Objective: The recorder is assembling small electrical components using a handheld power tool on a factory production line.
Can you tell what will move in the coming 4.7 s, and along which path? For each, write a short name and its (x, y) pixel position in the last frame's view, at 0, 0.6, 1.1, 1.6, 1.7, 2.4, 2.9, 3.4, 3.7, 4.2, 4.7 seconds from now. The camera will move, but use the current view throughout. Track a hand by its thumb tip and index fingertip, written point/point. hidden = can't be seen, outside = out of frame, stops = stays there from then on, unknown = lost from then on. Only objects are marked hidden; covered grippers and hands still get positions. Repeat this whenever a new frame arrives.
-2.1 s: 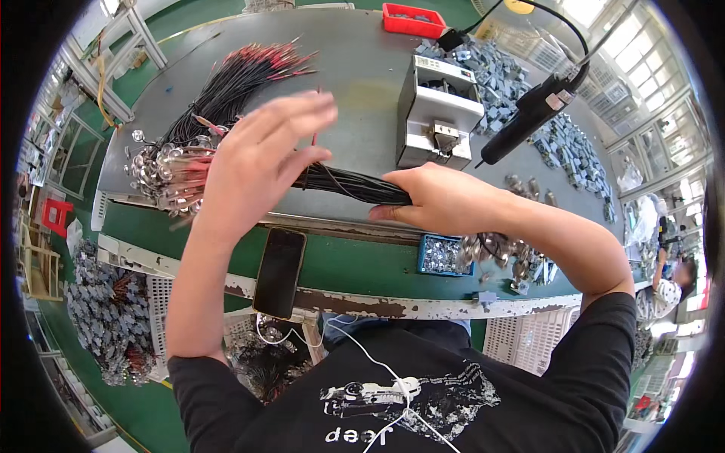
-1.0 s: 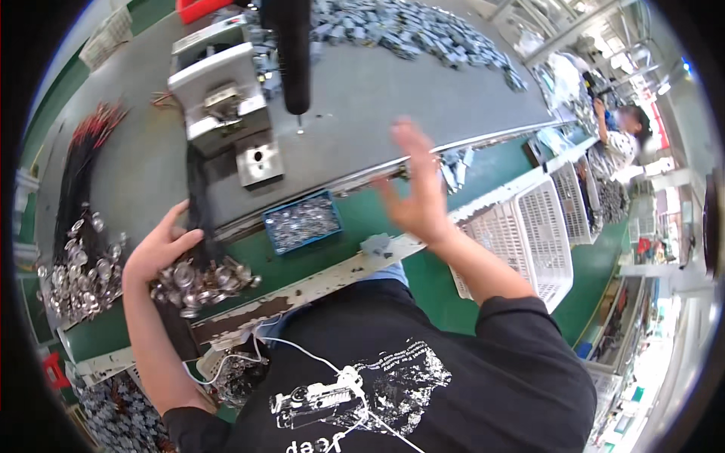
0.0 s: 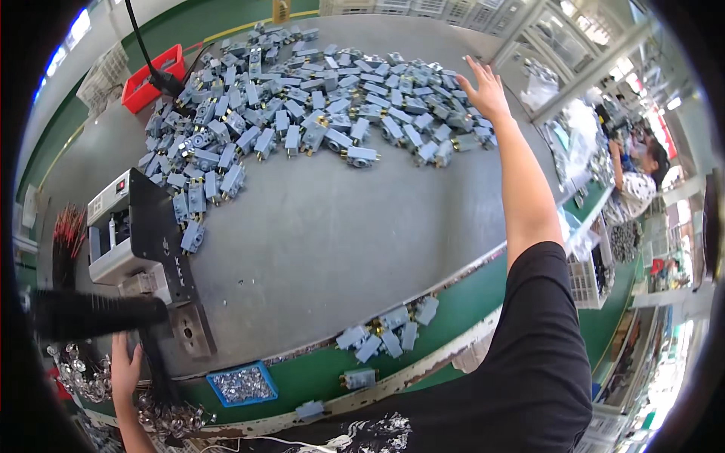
pile of grey-blue switch housings: (312, 102) (313, 131) (306, 171) (300, 206) (286, 212) (287, 200) (318, 192) (315, 238) (313, 250) (313, 249) (332, 246)
right hand: (455, 79)/(467, 56) (364, 136)/(367, 106) (468, 113)/(472, 102) (318, 161)/(328, 128) (307, 151)/(313, 108) (215, 138)/(224, 129) (290, 61)/(302, 40) (273, 151)/(264, 132) (288, 185)/(271, 166) (198, 203)/(184, 181) (263, 104)/(260, 85)

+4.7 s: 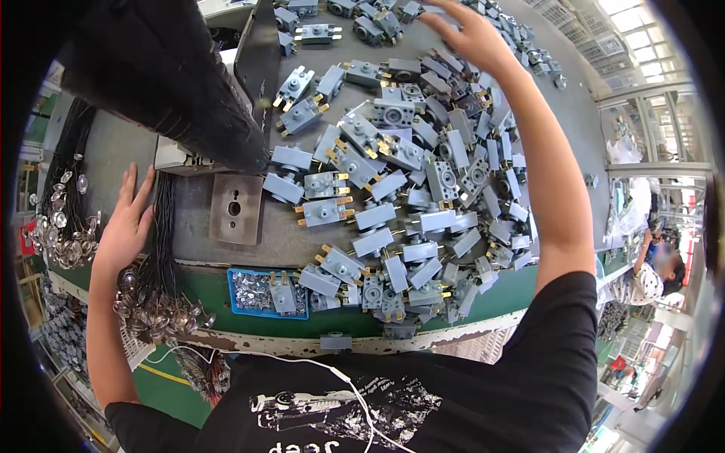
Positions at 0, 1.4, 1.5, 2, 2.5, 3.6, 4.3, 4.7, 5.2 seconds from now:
pile of grey-blue switch housings: (408, 181) (397, 206) stops
black wire with metal disc: hidden hidden hidden hidden (155, 251) (176, 285) (214, 247) (229, 233) (214, 222)
right hand: (425, 19)/(420, 2) (227, 286)/(212, 244) (198, 276)/(196, 224) (177, 245)/(185, 230) (171, 257)/(192, 243) (175, 375)/(170, 334) (240, 262)/(231, 242) (259, 254)/(257, 204) (247, 219)/(243, 186)

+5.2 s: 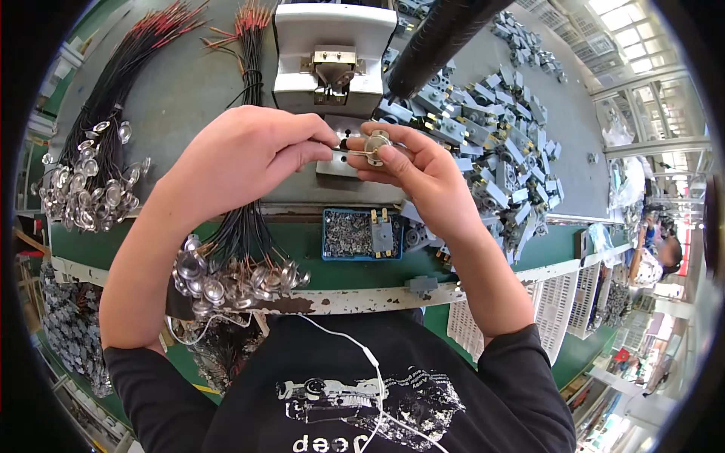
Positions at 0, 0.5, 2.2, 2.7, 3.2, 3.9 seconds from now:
black wire with metal disc: (340, 149) (351, 155) (334, 208) stops
grey-blue switch housing: hidden hidden (450, 131) (383, 156) (335, 140) (347, 144)
left hand: (317, 153)/(319, 145) (342, 168)/(350, 157) (319, 223)/(339, 209) (309, 224)/(325, 215) stops
right hand: (381, 147)/(362, 126) (408, 124)/(388, 107) (465, 148)/(460, 121) (380, 186)/(383, 107) (332, 179)/(332, 122) (356, 166)/(355, 133)

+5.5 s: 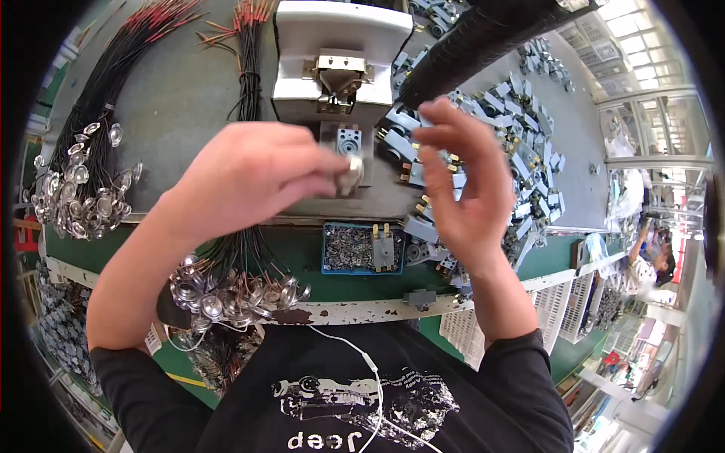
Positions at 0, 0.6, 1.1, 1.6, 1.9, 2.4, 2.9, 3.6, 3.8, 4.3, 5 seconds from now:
black electric screwdriver: (487, 34) (489, 51) outside outside (481, 21) (439, 19) (448, 28) (466, 61) (528, 86) outside outside
black wire with metal disc: (343, 172) (341, 154) (344, 153) (345, 156) (340, 155) (341, 155) (339, 157) (293, 169) stops
left hand: (326, 197)/(343, 177) (337, 166)/(333, 150) (346, 170)/(331, 152) (347, 176)/(336, 156) (343, 169)/(338, 151) (339, 170)/(334, 154) (343, 170)/(339, 153) (334, 257)/(335, 255) (338, 263)/(340, 260) (346, 263)/(352, 259) (353, 261)/(362, 261)
right hand: (414, 159)/(430, 106) outside outside outside outside outside (324, 38)/(353, 1) outside outside outside outside

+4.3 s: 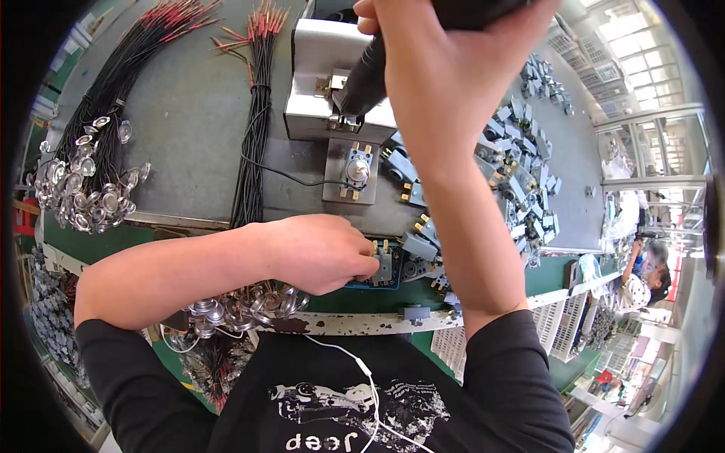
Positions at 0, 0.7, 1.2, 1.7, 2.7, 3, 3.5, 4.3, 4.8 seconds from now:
black electric screwdriver: (425, 23) (444, 21) (506, 63) (545, 129) (511, 124) (492, 102) (550, 87) (518, 69) (518, 69)
black wire with metal disc: (304, 183) (304, 183) (354, 179) (351, 181) hidden hidden (348, 203) (203, 140) (203, 140)
grey-blue switch housing: (358, 171) (358, 171) (358, 171) (358, 171) hidden hidden (349, 198) (174, 81) (174, 81)
grey-blue switch housing: hidden hidden hidden hidden hidden hidden hidden (494, 146) (391, 172)
left hand: (347, 276)/(353, 273) (354, 275)/(362, 275) (345, 188)/(347, 179) (349, 190)/(345, 174) (351, 193)/(356, 157) (351, 192)/(354, 159) (337, 213)/(356, 182) (230, 199)/(235, 182) (243, 217)/(246, 216)
right hand: outside outside (435, 12)/outside (495, 82)/(488, 67) (371, 122)/(384, 98) (391, 90)/(419, 41) (505, 69)/(563, 56) (485, 164)/(489, 130) (380, 199)/(385, 143)

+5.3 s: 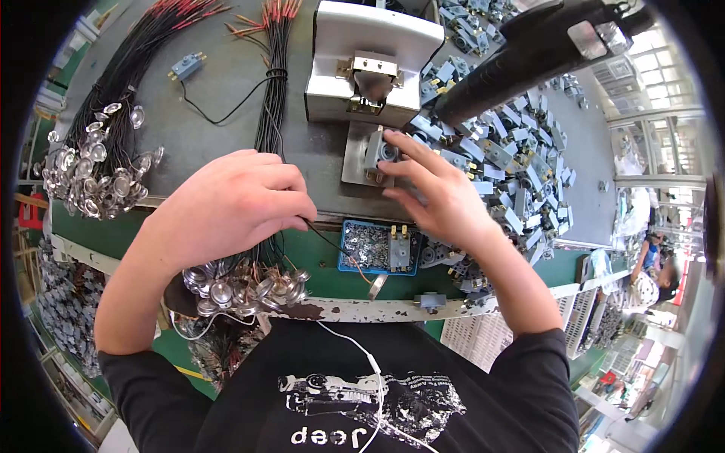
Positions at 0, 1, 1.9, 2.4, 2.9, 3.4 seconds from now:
black electric screwdriver: (532, 51) (532, 51) (532, 51) (532, 51) (532, 51) (491, 47)
black wire with metal disc: (323, 236) (397, 186) (386, 193) (367, 209) (366, 156) (366, 155)
left hand: (292, 229)/(301, 217) (360, 191)/(378, 183) (352, 198)/(368, 195) (344, 224)/(363, 209) (359, 168)/(356, 155) (362, 170)/(357, 155)
right hand: (395, 187)/(382, 166) (441, 177)/(444, 143) (399, 219)/(386, 180) (402, 207)/(395, 180) (617, 69)/(648, 64) outside

